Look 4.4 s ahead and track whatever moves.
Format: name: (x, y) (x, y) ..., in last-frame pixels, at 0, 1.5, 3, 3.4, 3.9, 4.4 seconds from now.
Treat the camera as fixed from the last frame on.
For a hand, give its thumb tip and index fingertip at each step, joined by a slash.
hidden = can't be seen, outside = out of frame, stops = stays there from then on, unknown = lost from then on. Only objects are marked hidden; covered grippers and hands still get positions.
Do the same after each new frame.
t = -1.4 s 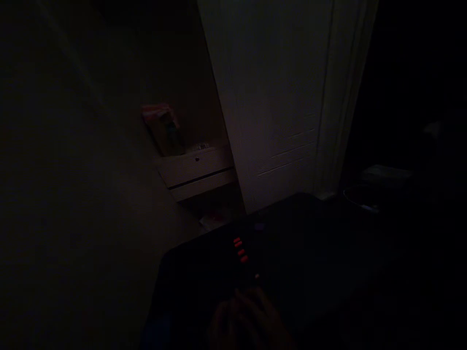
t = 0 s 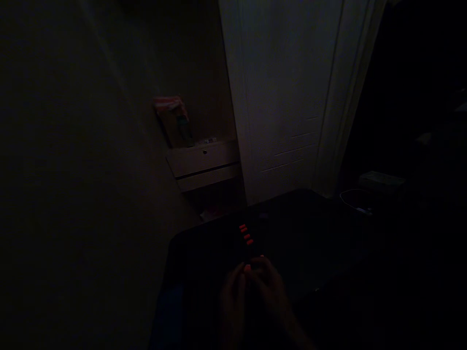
small orange folded paper piece: (247, 267) (247, 281) (251, 270) (246, 271) (246, 275) (243, 275)
left hand: (244, 273)/(245, 266) (240, 274)/(247, 288) (242, 274)/(241, 270) (246, 274)/(247, 274) (247, 274)/(247, 277) (245, 276)/(244, 283)
right hand: (249, 268)/(246, 264) (246, 282)/(238, 284) (252, 269)/(245, 273) (250, 271)/(243, 275) (250, 271)/(246, 273) (243, 289)/(238, 273)

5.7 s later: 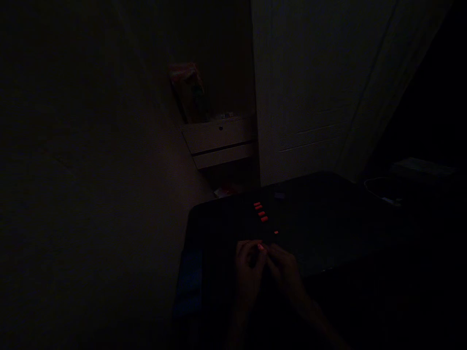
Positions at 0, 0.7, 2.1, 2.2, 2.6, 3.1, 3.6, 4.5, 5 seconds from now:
left hand: (262, 248)/(261, 245) (257, 246)/(264, 253) (259, 248)/(263, 254) (259, 247)/(262, 255) (259, 246)/(264, 256) (254, 245)/(262, 249) (258, 247)/(262, 249) (266, 250)/(268, 244) (266, 250)/(268, 249)
right hand: (262, 253)/(254, 253) (259, 256)/(255, 244) (259, 258)/(255, 246) (259, 258)/(254, 246) (259, 259)/(255, 244) (261, 251)/(261, 248) (262, 251)/(258, 246) (269, 245)/(267, 253) (268, 246)/(264, 256)

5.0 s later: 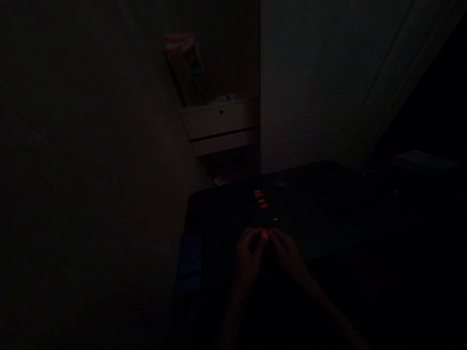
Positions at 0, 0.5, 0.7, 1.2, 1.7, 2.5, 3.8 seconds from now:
right hand: (268, 231)/(263, 240) (267, 230)/(263, 239) (264, 236)/(258, 225) (263, 236)/(259, 231) (263, 241)/(259, 235) (264, 235)/(260, 231) (263, 231)/(260, 245)

